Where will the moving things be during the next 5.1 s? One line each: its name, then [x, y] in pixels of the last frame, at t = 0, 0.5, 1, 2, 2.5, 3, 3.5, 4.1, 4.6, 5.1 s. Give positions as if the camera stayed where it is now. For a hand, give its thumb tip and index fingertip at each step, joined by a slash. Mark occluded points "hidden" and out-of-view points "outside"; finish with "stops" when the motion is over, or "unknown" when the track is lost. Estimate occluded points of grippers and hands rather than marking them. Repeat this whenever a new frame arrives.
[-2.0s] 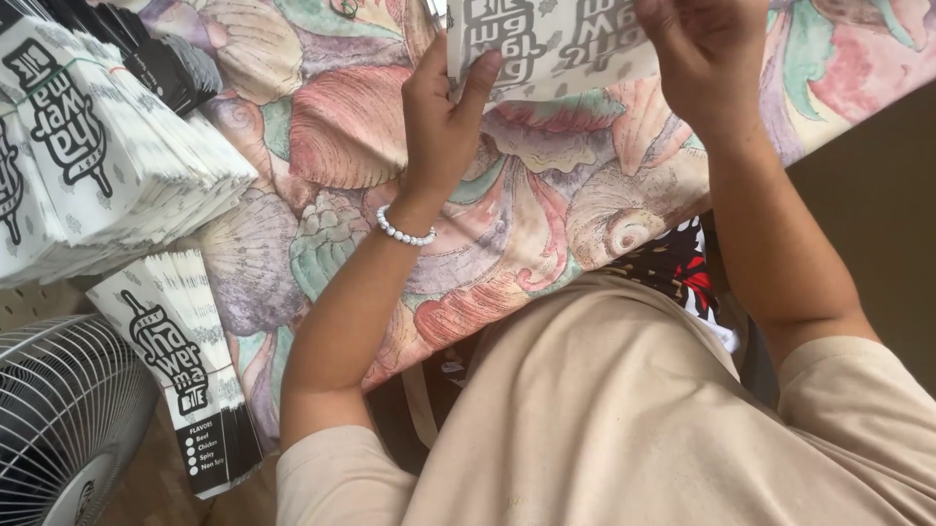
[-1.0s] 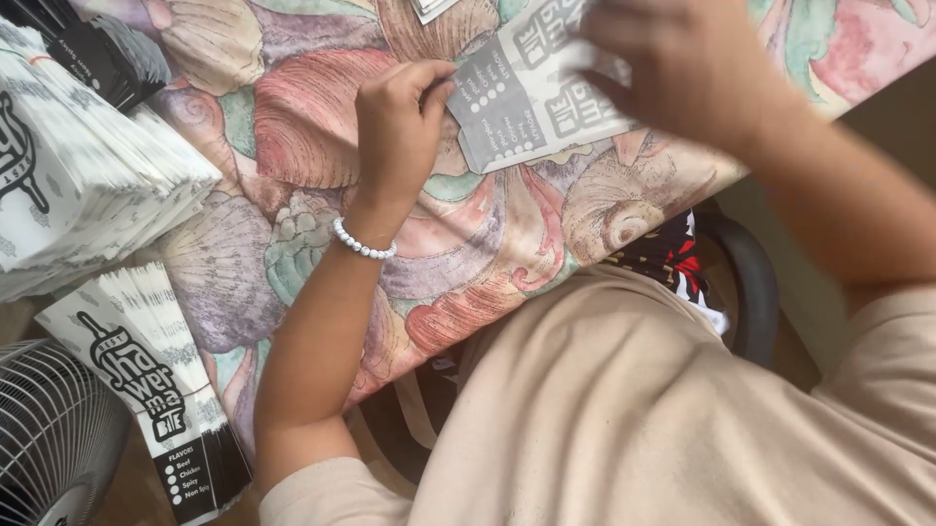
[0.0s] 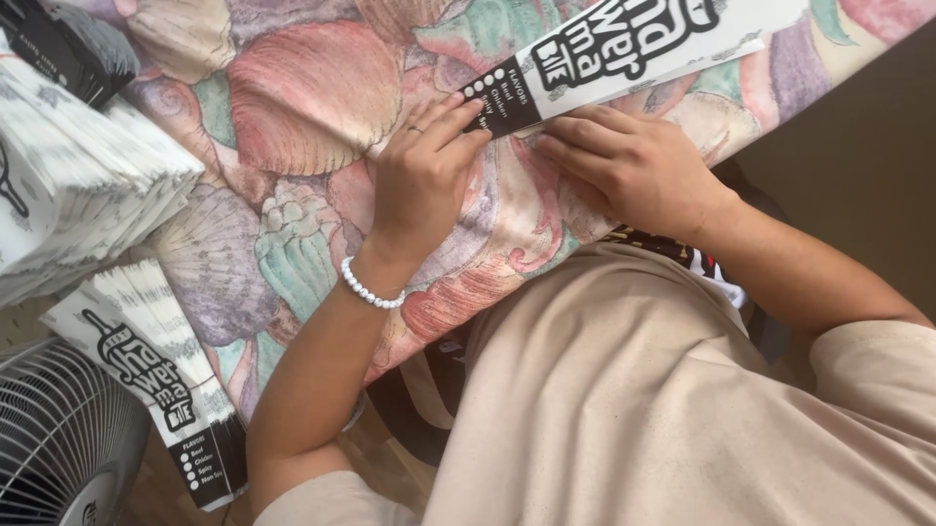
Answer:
printed shawarma paper wrapper: [622, 56] [607, 55] [603, 63] [602, 60] [605, 65] [616, 58] [613, 61] [607, 62] [596, 54] [611, 56]
left hand: [480, 143]/[491, 131] [478, 137]/[483, 126] [464, 136]/[481, 131] [466, 133]/[483, 135] [474, 129]/[488, 126] [486, 124]/[506, 127] [479, 124]/[507, 114] [469, 125]/[516, 96] [478, 124]/[521, 96] [481, 137]/[567, 98]
right hand: [561, 165]/[539, 141] [555, 114]/[538, 115] [607, 99]/[577, 106] [639, 88]/[628, 90] [685, 76]/[666, 68] [636, 90]/[636, 86] [674, 83]/[656, 80] [665, 69]/[643, 74] unknown

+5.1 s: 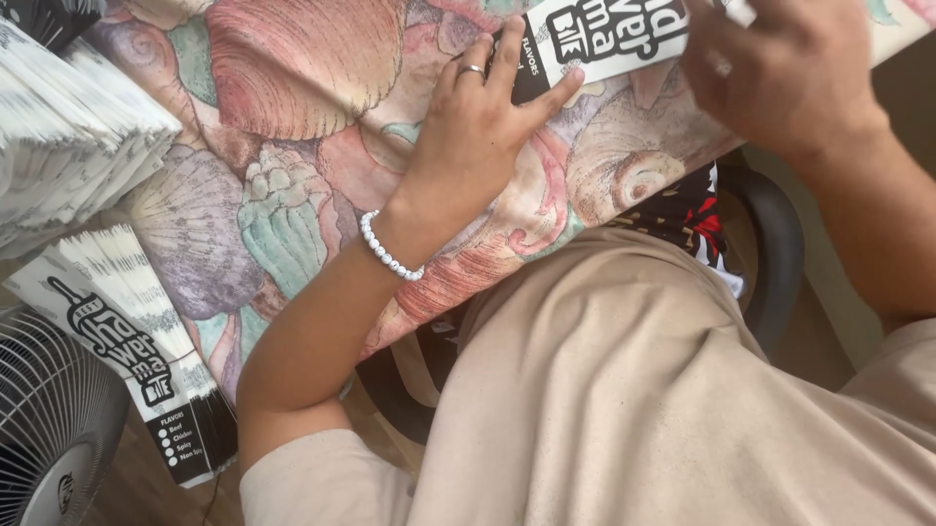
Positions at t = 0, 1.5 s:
left hand: [483, 111]/[579, 72] [478, 111]/[558, 79]
right hand: [684, 52]/[667, 35] [667, 66]/[647, 49]

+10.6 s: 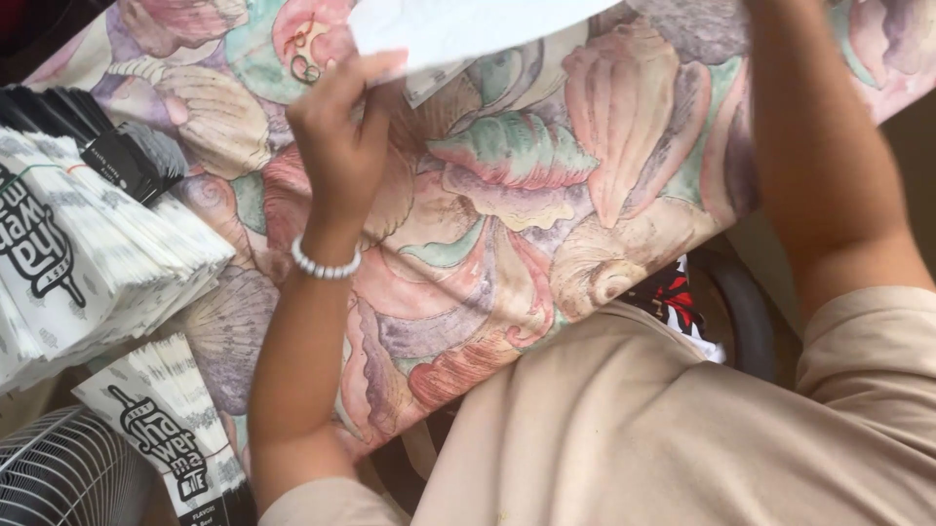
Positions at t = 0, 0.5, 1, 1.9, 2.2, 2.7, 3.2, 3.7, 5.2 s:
thin stack of printed wrapper sheets: [475, 22] [537, 184] [520, 181] [517, 148] [524, 142] [538, 153] [536, 135] [527, 140] [492, 110]
left hand: [400, 71]/[402, 60] [442, 170]/[424, 181] [426, 182]/[404, 135] [430, 199]/[432, 178] [435, 198]/[433, 174] [426, 199]/[425, 178] [447, 193]/[460, 173] [431, 204]/[440, 181] [432, 188]/[438, 173]

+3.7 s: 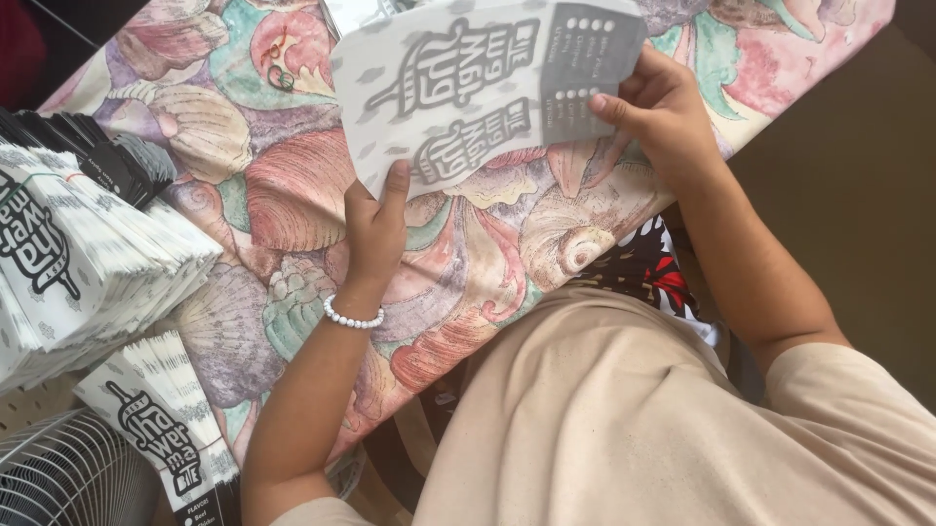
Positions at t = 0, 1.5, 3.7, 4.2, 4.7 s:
thin stack of printed wrapper sheets: [490, 95] [458, 75] hidden [556, 196] [551, 192]
left hand: [403, 163]/[414, 147] [403, 148]/[410, 138] [459, 211]/[473, 174] [462, 131]/[466, 122] [454, 120]/[459, 112]
right hand: [591, 99]/[591, 59] [575, 26]/[590, 12] unknown

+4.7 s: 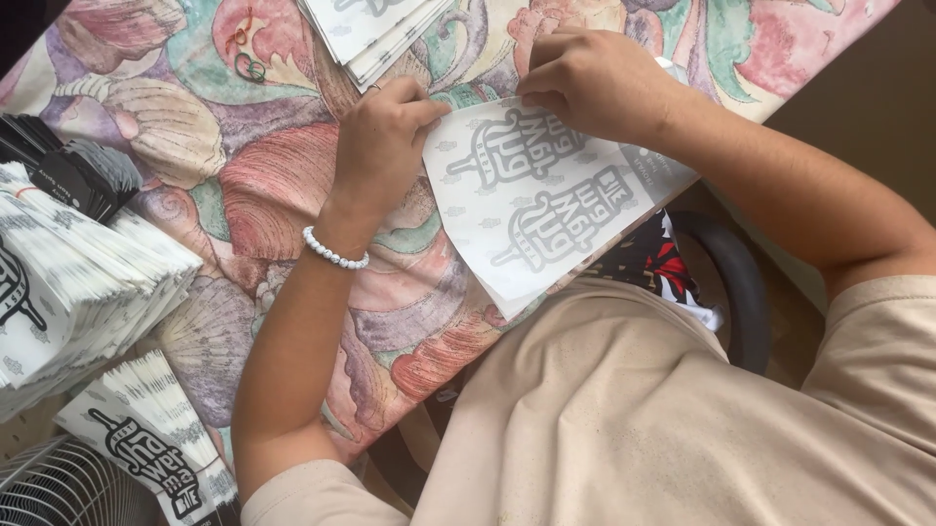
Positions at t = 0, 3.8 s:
left hand: [442, 116]/[447, 107] [435, 212]/[375, 134]
right hand: [527, 93]/[527, 99] [559, 71]/[559, 77]

